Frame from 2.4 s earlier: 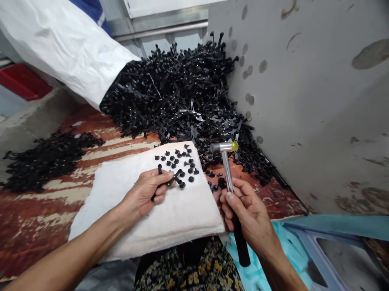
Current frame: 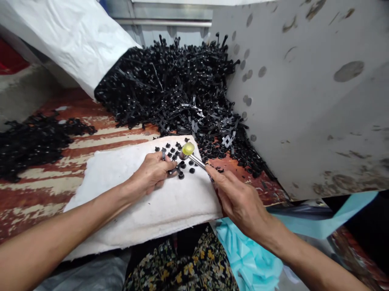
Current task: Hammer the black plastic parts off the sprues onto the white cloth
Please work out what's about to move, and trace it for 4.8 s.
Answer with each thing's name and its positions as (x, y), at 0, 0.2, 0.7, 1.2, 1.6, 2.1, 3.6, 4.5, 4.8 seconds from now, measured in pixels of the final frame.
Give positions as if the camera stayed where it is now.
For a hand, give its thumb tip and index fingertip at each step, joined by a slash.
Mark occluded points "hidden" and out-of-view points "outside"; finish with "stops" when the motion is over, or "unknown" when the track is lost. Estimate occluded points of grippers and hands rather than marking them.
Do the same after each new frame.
small mallet with yellow tip and black grip: (213, 171) (232, 177) (233, 181) (235, 181) (236, 180) (236, 181) (231, 190) (233, 182) (234, 184)
black branched plastic part: (170, 168) (170, 168) (178, 185) (185, 188) (185, 188) (184, 187) (182, 189) (182, 176) (183, 176)
left hand: (178, 163)/(171, 161) (178, 162)/(171, 161) (185, 170)/(179, 180) (193, 174)/(183, 188) (196, 173)/(184, 187) (194, 174)/(183, 187) (196, 179)/(180, 187) (195, 170)/(183, 181) (196, 169)/(184, 181)
right hand: (224, 187)/(204, 163) (229, 187)/(216, 160) (233, 181)/(227, 164) (233, 180)/(228, 165) (233, 181)/(229, 165) (233, 181)/(228, 165) (233, 194)/(219, 172) (221, 180)/(222, 189) (225, 178)/(226, 187)

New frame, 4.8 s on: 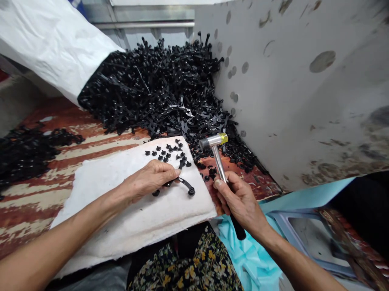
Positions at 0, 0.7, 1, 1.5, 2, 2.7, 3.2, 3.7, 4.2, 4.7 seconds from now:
small mallet with yellow tip and black grip: (224, 183) (225, 183) (226, 183) (226, 183) (226, 182) (225, 182) (217, 180) (226, 170) (230, 178) (235, 183)
black branched plastic part: (173, 179) (177, 178) (176, 174) (176, 174) (176, 174) (177, 176) (175, 173) (173, 172) (167, 173) hidden
left hand: (185, 171)/(175, 184) (176, 175)/(173, 179) (178, 168)/(169, 178) (178, 169)/(169, 179) (180, 168)/(169, 178) (178, 170)/(170, 178) (177, 171)/(166, 174) (175, 171)/(166, 173) (173, 171)/(160, 177) unknown
right hand: (215, 177)/(217, 186) (216, 178)/(217, 185) (216, 178)/(216, 183) (216, 178)/(216, 182) (217, 179)/(216, 183) (216, 178)/(214, 183) (218, 181)/(206, 166) (225, 180)/(210, 153) (227, 172)/(222, 159) (226, 171)/(226, 164)

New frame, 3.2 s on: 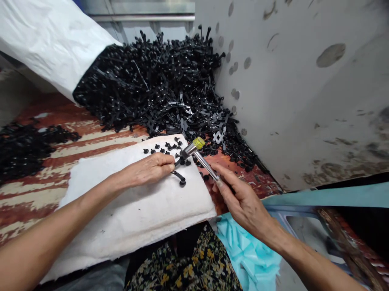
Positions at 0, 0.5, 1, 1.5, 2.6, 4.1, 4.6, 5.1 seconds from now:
small mallet with yellow tip and black grip: (218, 179) (228, 169) (231, 178) (236, 182) (231, 192) (197, 202) (199, 200) (200, 199)
black branched plastic part: hidden hidden hidden hidden (189, 209) (131, 170) (135, 161) (137, 162)
right hand: (218, 181)/(206, 165) (226, 179)/(211, 152) (227, 171)/(223, 158) (227, 170)/(226, 162) (213, 192)/(219, 187) (180, 194)/(184, 192) (184, 193)/(188, 193) (185, 193)/(189, 193)

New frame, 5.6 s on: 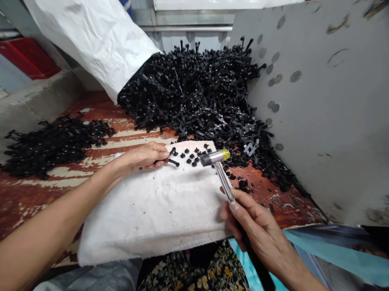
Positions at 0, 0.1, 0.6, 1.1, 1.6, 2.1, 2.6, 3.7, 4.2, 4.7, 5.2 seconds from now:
small mallet with yellow tip and black grip: (234, 207) (228, 191) (219, 184) (221, 189) (221, 189) (215, 177) (210, 161) (233, 183) stops
left hand: (169, 158)/(162, 161) (170, 158)/(161, 160) (168, 165)/(156, 168) (169, 164)/(158, 168) (170, 165)/(156, 169) (169, 165)/(157, 168) (170, 165)/(158, 171) (175, 153)/(170, 154) (177, 156)/(173, 156) stops
right hand: (227, 198)/(216, 189) (226, 192)/(217, 175) (220, 187)/(210, 170) (221, 191)/(212, 175) (221, 191)/(212, 174) (217, 182)/(203, 162) (210, 172)/(190, 148) (230, 180)/(224, 162) stops

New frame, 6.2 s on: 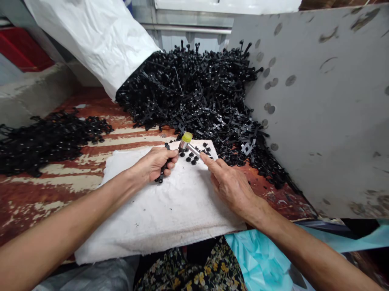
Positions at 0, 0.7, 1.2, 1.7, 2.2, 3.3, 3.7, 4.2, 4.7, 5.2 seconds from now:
small mallet with yellow tip and black grip: (210, 164) (208, 162) (221, 166) (209, 179) (207, 177) (216, 177) (231, 196) (231, 196) (231, 196) (225, 196)
black branched plastic part: (165, 163) (165, 164) (166, 160) (178, 162) (181, 204) (177, 182) (175, 168) stops
left hand: (178, 154)/(176, 156) (177, 157)/(176, 155) (171, 151)/(174, 149) (173, 156)/(177, 155) (190, 193)/(185, 205) (195, 171)/(182, 183) (188, 158)/(179, 167) (188, 158)/(181, 167) (190, 158)/(181, 168) (185, 156)/(179, 168)
right hand: (214, 173)/(199, 154) (215, 169)/(197, 151) (212, 167)/(205, 158) (196, 177)/(200, 179) (195, 183)/(197, 186) (203, 176)/(200, 170) (218, 184)/(217, 182) (217, 184)/(216, 182) (217, 184)/(216, 182) (213, 187)/(208, 181)

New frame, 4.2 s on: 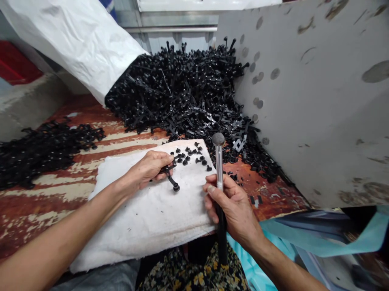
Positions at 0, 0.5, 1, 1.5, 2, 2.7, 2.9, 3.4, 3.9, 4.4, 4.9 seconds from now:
small mallet with yellow tip and black grip: (221, 194) (221, 194) (216, 194) (210, 168) (209, 168) (203, 179) (204, 181) (199, 174) (225, 192) stops
black branched plastic part: (167, 170) (167, 170) (166, 170) (165, 170) (166, 171) (180, 200) (177, 200) (173, 180) (172, 165) stops
left hand: (179, 159)/(172, 168) (180, 159)/(172, 169) (176, 157)/(170, 170) (174, 158)/(168, 168) (175, 159)/(168, 168) (194, 192)/(180, 202) (188, 187)/(182, 196) (188, 171)/(179, 174) (180, 157)/(174, 159) stops
right hand: (206, 183)/(207, 181) (206, 183)/(207, 181) (202, 186)/(199, 181) (216, 179)/(199, 156) (217, 179)/(196, 157) (192, 180)/(200, 184) (189, 182)/(193, 182) (189, 172)/(190, 175) (215, 182)/(213, 179) stops

